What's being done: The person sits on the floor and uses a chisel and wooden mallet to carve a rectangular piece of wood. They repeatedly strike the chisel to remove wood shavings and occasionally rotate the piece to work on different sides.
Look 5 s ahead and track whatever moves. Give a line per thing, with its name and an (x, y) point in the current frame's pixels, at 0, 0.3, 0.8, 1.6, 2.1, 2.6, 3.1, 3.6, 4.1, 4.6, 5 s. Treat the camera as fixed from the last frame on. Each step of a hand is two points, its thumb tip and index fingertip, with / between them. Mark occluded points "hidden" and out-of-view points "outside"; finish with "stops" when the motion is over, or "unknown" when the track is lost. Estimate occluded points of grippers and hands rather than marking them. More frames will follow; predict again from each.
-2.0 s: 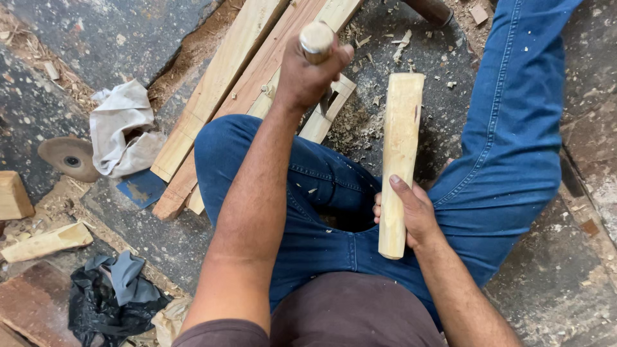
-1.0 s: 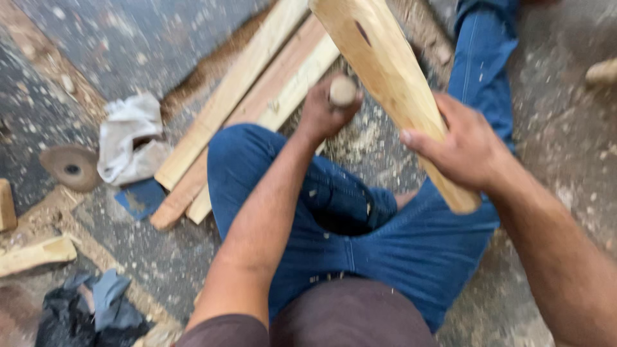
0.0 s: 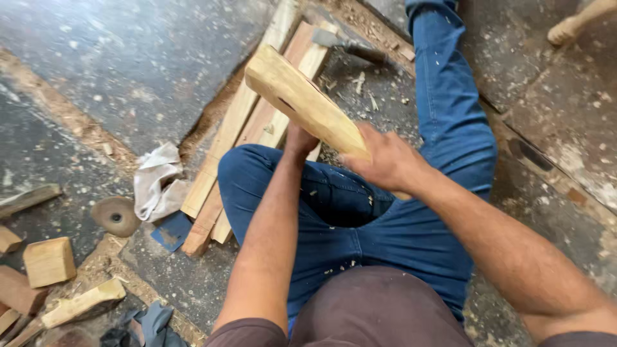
pale wooden mallet: (313, 111) (394, 52) (354, 81) (401, 137) (376, 160) (377, 154) (373, 163) (377, 167) (393, 137) (395, 111) (379, 111)
narrow chisel with light wooden handle: (309, 116) (307, 114) (307, 117) (318, 88) (325, 69) (328, 58) (306, 135) (313, 106) (330, 109) (348, 115) (347, 110)
left hand: (327, 108)/(318, 90) (328, 107)/(318, 106) (326, 117)/(316, 118) (330, 84)/(328, 80) (333, 64)/(322, 58) (344, 50)/(336, 54) (319, 130)/(308, 120) (331, 103)/(323, 102) (352, 106)/(340, 107) (365, 117)/(362, 109) (364, 120)/(369, 107)
right hand: (341, 152)/(356, 112) (357, 107)/(386, 37) (375, 153)/(387, 116) (398, 158)/(390, 171) (380, 173)/(377, 181) (372, 181)/(370, 187) (374, 176)/(370, 184) (376, 178)/(373, 187) (391, 167)/(391, 166) (405, 161)/(416, 128) (400, 163)/(414, 144)

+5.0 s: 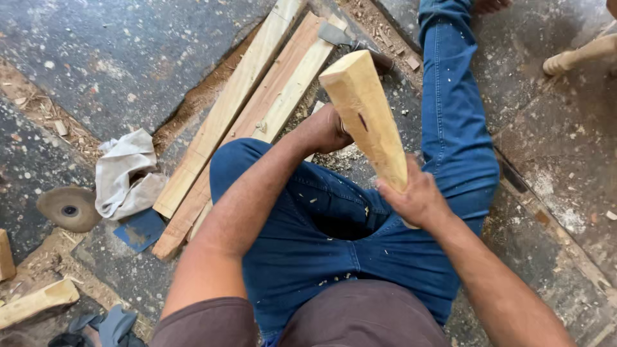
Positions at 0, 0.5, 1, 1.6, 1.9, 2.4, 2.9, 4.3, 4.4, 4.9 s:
pale wooden mallet: (372, 130) (385, 131) (519, 162) (386, 134) (382, 171) (373, 186) (357, 194) (373, 174) stops
narrow chisel with light wooden handle: (341, 125) (349, 124) (342, 110) (337, 111) (328, 128) (312, 158) (342, 175) (386, 85) (380, 66) (394, 80)
wooden piece with rectangular slot: (316, 111) (316, 111) (316, 111) (316, 111) (316, 111) (316, 111) (316, 111) (306, 85) (320, 69) (301, 78)
left hand: (358, 138)/(365, 126) (362, 132)/(364, 119) (352, 132)/(352, 120) (348, 139)/(349, 115) (353, 27)/(355, 23) (320, 154)/(319, 147) (332, 175)/(336, 162) (250, 164)/(252, 160) (248, 162)/(251, 158) (253, 161)/(256, 161)
right hand: (388, 185)/(403, 167) (396, 183)/(415, 160) (465, 189)/(487, 144) (390, 192)/(400, 180) (377, 212)/(370, 224) (368, 197)/(361, 205) (342, 206)/(358, 169) (374, 98)/(388, 87) (361, 104)/(380, 91) (373, 106)/(381, 104)

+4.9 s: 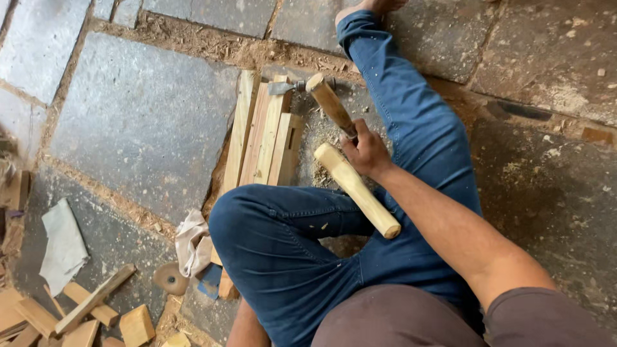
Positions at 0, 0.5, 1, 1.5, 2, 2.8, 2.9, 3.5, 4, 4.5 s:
pale wooden mallet: (358, 190) (358, 190) (358, 190) (358, 190) (358, 190) (362, 212) (356, 205) (353, 205) (341, 203) (205, 176)
narrow chisel with light wooden handle: (338, 114) (340, 113) (348, 127) (322, 141) (322, 141) (322, 141) (322, 141) (322, 141) (322, 141) hidden
wide chisel with dark handle: (300, 86) (300, 86) (300, 86) (300, 86) (303, 107) (235, 182) (241, 171) (240, 178) (242, 183) (253, 188)
wooden piece with rectangular slot: (286, 147) (301, 169) stops
left hand: (275, 224)/(280, 223) (277, 223)/(282, 225) (205, 236)/(205, 235) (218, 122)/(213, 116) (262, 118)/(253, 105) (245, 163)/(245, 164) (252, 159)/(253, 162) (252, 164)/(251, 168) (254, 168)/(252, 172) (268, 172)/(262, 173)
right hand: (342, 139)/(350, 133) (347, 135)/(358, 130) (360, 143)/(371, 137) (357, 118)/(357, 96) (316, 118)/(316, 99) (362, 220)/(365, 174) (358, 219)/(357, 174) (354, 219)/(358, 176) (344, 216)/(349, 171) (252, 190)/(198, 158)

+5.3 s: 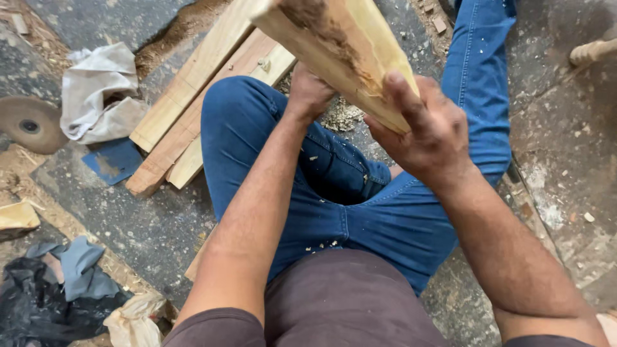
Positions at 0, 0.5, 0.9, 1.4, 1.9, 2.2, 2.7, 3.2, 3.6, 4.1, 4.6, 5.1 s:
pale wooden mallet: (342, 53) (371, 60) (395, 54) (375, 55) (374, 39) (383, 40) (356, 35) (411, 44) (435, 25) (322, 24) (345, 17) (373, 23)
wide chisel with dark handle: (312, 68) (313, 66) (311, 61) (315, 67) (328, 54) (334, 65) (336, 60) (340, 54) (329, 33) (329, 47) (328, 61) (323, 62)
left hand: (348, 80)/(344, 67) (335, 58)/(325, 52) (337, 52)/(330, 53) (342, 56)/(334, 38) (348, 69)/(341, 56) (355, 74)/(347, 55) (355, 69)/(352, 54) (358, 43)/(347, 36) (354, 30)/(342, 23) (356, 50)/(348, 37) (354, 60)/(347, 42) (349, 67)/(340, 55)
right hand: (366, 116)/(383, 70) (383, 133)/(419, 73) (387, 115)/(437, 58) (373, 122)/(431, 54) (367, 103)/(391, 53) (370, 99)/(402, 42) (372, 107)/(377, 63) (402, 119)/(455, 61) (415, 115)/(467, 64) (360, 97)/(363, 38) (354, 84)/(378, 16) (394, 117)/(432, 56)

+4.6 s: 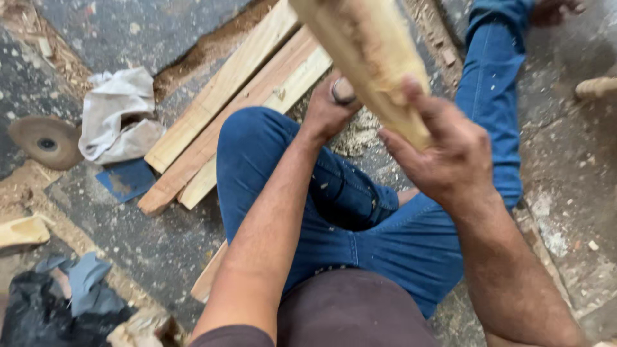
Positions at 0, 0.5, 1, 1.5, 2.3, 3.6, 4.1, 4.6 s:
pale wooden mallet: (366, 63) (395, 68) (376, 85) (378, 92) (402, 177) (385, 206) stops
wide chisel with dark handle: (341, 93) (335, 93) (330, 100) (334, 84) (343, 47) (401, 106) (398, 116) (397, 105)
left hand: (367, 93)/(360, 75) (360, 98)/(352, 86) (360, 101)/(355, 83) (355, 87)/(356, 76) (355, 86)/(350, 50) (409, 125)/(410, 110) (395, 132)/(404, 117) (395, 126)/(404, 111)
right hand: (374, 126)/(400, 65) (410, 156)/(452, 105) (387, 151)/(420, 100) (390, 170)/(406, 128) (397, 193)/(406, 165) (377, 206)/(394, 182) stops

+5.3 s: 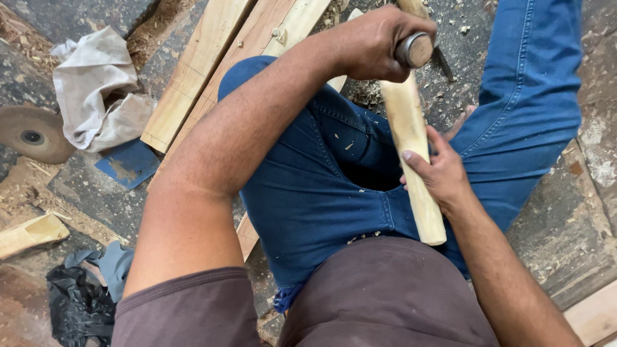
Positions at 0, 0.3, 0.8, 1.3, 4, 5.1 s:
pale wooden mallet: (413, 154) (501, 111) (539, 162) (464, 92) (457, 105) (443, 85)
wide chisel with dark handle: (410, 51) (419, 50) (420, 42) (402, 46) hidden (390, 49)
left hand: (406, 77)/(422, 55) (410, 74)/(428, 53) (410, 71)/(429, 45) (416, 70)/(434, 44) unknown
right hand: (404, 155)/(425, 129) (470, 161)/(502, 126) (483, 176)/(575, 153) (449, 166)/(517, 105) (422, 146)/(468, 110) (419, 142)/(463, 86)

